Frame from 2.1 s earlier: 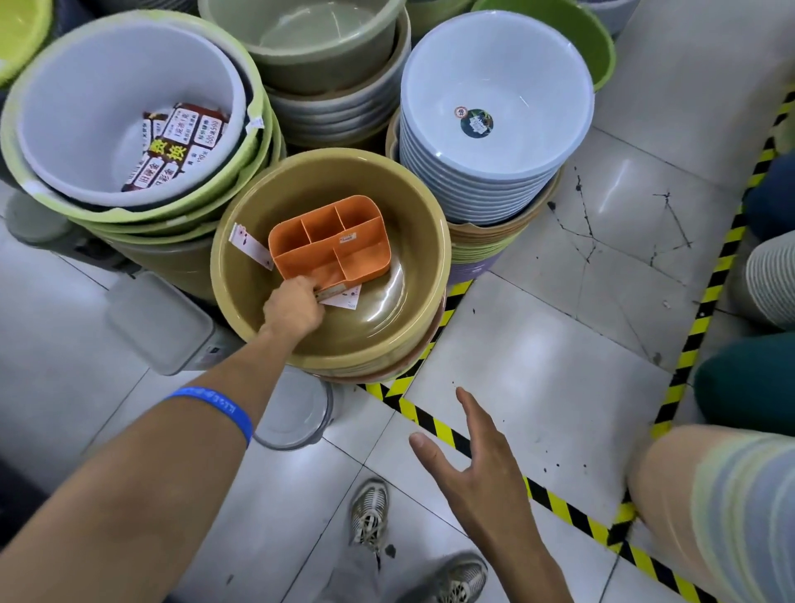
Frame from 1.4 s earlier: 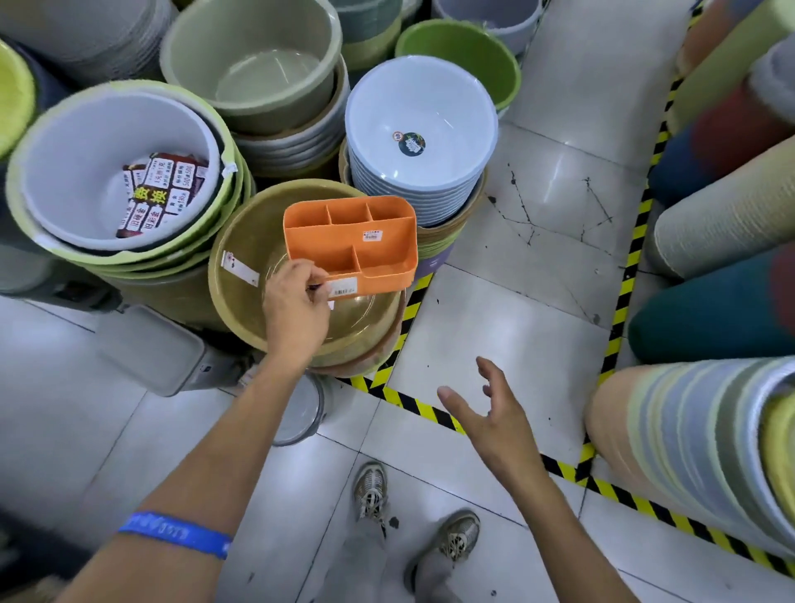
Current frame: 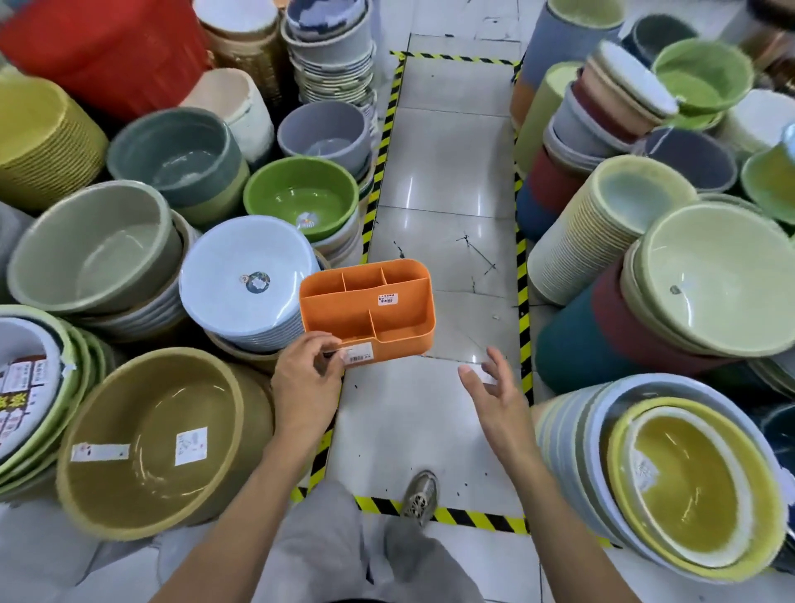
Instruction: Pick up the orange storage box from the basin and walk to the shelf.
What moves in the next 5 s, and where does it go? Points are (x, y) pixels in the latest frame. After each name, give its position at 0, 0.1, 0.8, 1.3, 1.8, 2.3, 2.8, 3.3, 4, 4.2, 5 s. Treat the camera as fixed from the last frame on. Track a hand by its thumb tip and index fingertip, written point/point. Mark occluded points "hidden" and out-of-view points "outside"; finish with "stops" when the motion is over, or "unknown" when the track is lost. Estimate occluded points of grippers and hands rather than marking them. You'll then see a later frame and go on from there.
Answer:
orange storage box: (368, 311) (380, 284) (408, 100) (435, 25) outside outside outside outside outside outside outside
left hand: (345, 348)/(342, 343) (356, 323)/(354, 317) (390, 122)/(392, 113) (422, 44)/(422, 37) outside outside outside outside outside outside outside
right hand: (465, 359)/(489, 339) (469, 340)/(496, 318) (470, 142)/(498, 134) (486, 69)/(505, 69) outside/(528, 2) outside outside outside outside outside outside

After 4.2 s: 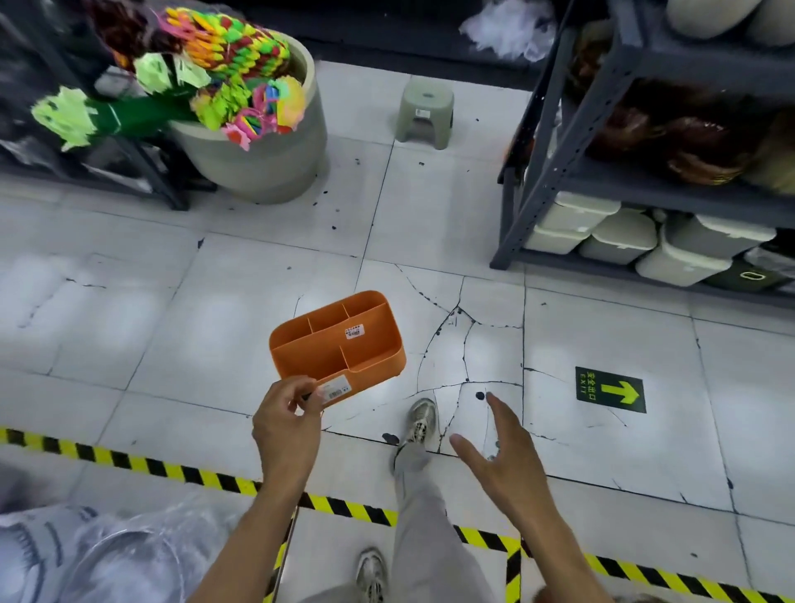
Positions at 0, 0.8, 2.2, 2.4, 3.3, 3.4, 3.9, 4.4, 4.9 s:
orange storage box: (337, 348) (368, 77) outside outside outside outside outside outside (440, 3)
left hand: (321, 382)/(320, 374) (354, 109)/(352, 97) outside outside outside outside outside outside (434, 13)/(432, 12)
right hand: (456, 423)/(486, 382) (436, 132)/(457, 118) outside outside outside outside outside outside (455, 19)/(464, 10)

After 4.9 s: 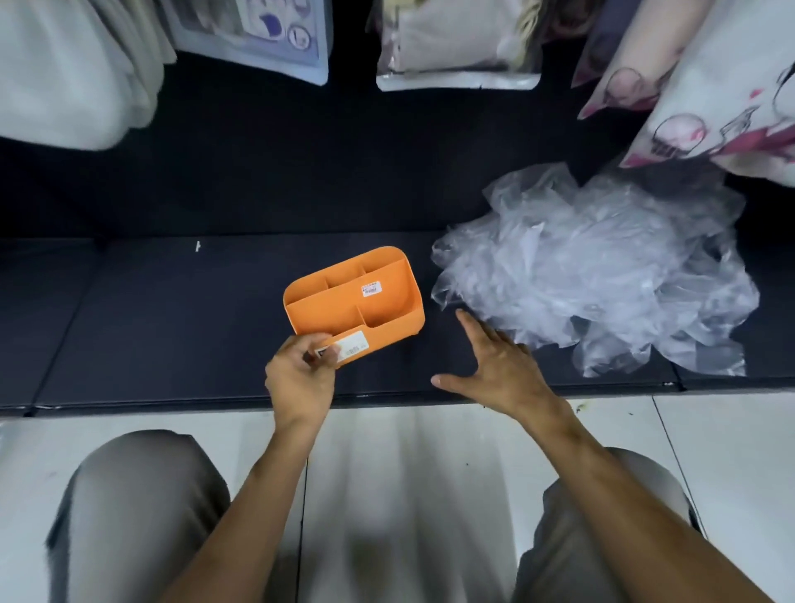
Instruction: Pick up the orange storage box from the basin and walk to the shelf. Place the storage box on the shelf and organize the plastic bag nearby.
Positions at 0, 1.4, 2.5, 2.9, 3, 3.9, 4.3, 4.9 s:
orange storage box: (354, 306) (302, 255) (343, 271) (341, 236) (340, 234) (310, 234) stops
left hand: (334, 347)/(329, 340) (253, 298)/(250, 283) (318, 302)/(318, 300) (314, 265)/(312, 260) (311, 263)/(310, 257) (377, 326)/(375, 313) (397, 345)/(385, 327) (395, 343)/(386, 324)
right hand: (433, 376)/(461, 305) (470, 349)/(484, 277) (400, 369)/(409, 341) (402, 369)/(409, 338) (402, 370)/(409, 338) (403, 373)/(408, 338) (429, 347)/(427, 334) (498, 306)/(515, 277)

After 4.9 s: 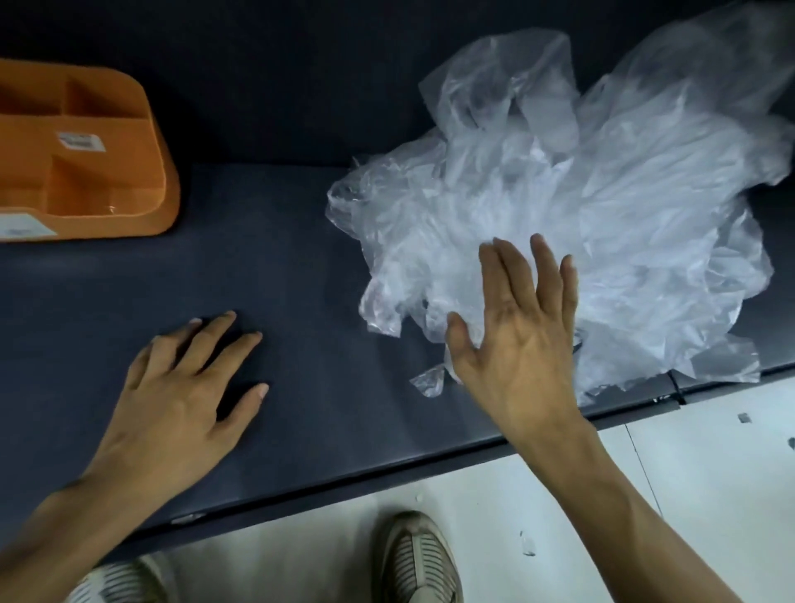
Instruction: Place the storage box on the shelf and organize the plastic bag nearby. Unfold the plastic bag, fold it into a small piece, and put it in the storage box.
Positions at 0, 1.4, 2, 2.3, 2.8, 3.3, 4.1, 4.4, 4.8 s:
clear plastic bag: hidden (432, 349) (339, 365) (323, 399) (282, 368) (307, 436) (234, 426) (246, 418) (286, 335)
left hand: (259, 389)/(244, 344) (299, 360)/(343, 342) (205, 351)/(215, 362) (81, 400)/(99, 416) (46, 371)/(57, 404) outside/(76, 307) (205, 305)/(213, 295) (188, 303)/(200, 297) (248, 351)/(229, 319)
right hand: (463, 308)/(494, 251) (593, 314)/(622, 280) (385, 386)/(414, 373) (375, 402)/(371, 379) (374, 322)/(367, 325) (360, 302)/(360, 329) (353, 351)/(352, 369) (369, 370)/(366, 349) (381, 328)/(389, 328)

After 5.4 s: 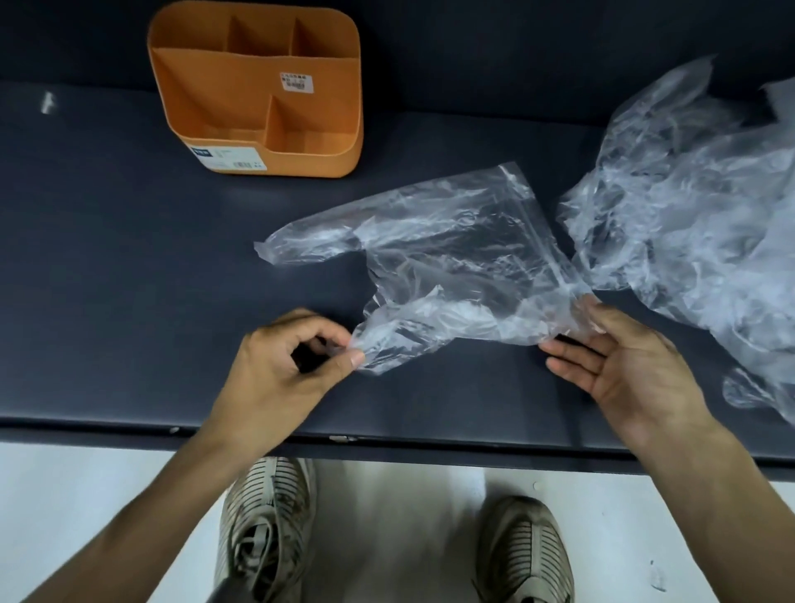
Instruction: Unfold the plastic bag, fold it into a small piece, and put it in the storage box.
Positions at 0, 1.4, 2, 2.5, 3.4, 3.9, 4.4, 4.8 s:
clear plastic bag: (453, 264) (436, 302) (442, 320) (435, 326) (414, 351) (450, 352) (449, 325) (443, 320)
left hand: (364, 359)/(353, 350) (304, 318)/(308, 318) (262, 266)/(254, 268) (270, 348)/(264, 283) (311, 334)/(307, 306) (395, 384)/(388, 351) (390, 449)/(386, 418) (367, 408)/(369, 400)
right hand: (581, 297)/(571, 304) (535, 340)/(512, 323) (484, 228)/(491, 187) (473, 246)/(490, 195) (519, 371)/(523, 375) (495, 403)/(503, 369) (511, 419)/(521, 377) (517, 442)/(519, 405)

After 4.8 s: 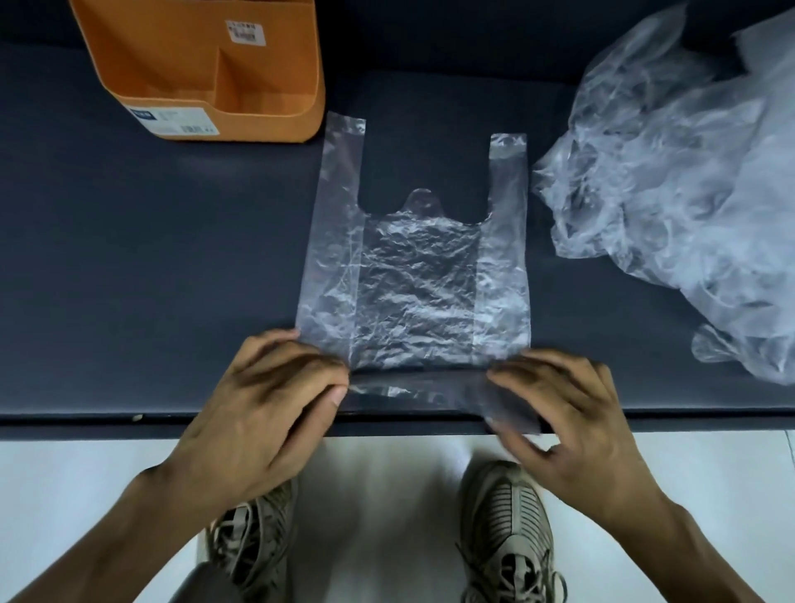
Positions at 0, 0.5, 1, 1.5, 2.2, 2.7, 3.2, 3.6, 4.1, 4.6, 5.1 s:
clear plastic bag: (417, 288) (418, 271) (413, 280) (417, 279) (416, 278) (415, 282) (405, 293) (408, 297) (407, 298) (406, 299) (416, 298)
left hand: (340, 382)/(343, 374) (308, 324)/(323, 319) (314, 303)/(312, 322) (333, 302)/(310, 306) (389, 355)/(371, 284) (334, 353)/(337, 331) (308, 344)/(313, 346) (333, 314)/(303, 250) (329, 306)/(305, 259) (378, 348)/(357, 276) (314, 326)/(322, 294)
right hand: (496, 408)/(496, 371) (525, 318)/(514, 329) (522, 291)/(522, 305) (530, 285)/(537, 296) (444, 345)/(463, 281) (459, 362)/(485, 287) (517, 345)/(500, 325) (513, 294)/(502, 280) (511, 287)/(525, 258) (437, 335)/(454, 273) (496, 334)/(493, 306)

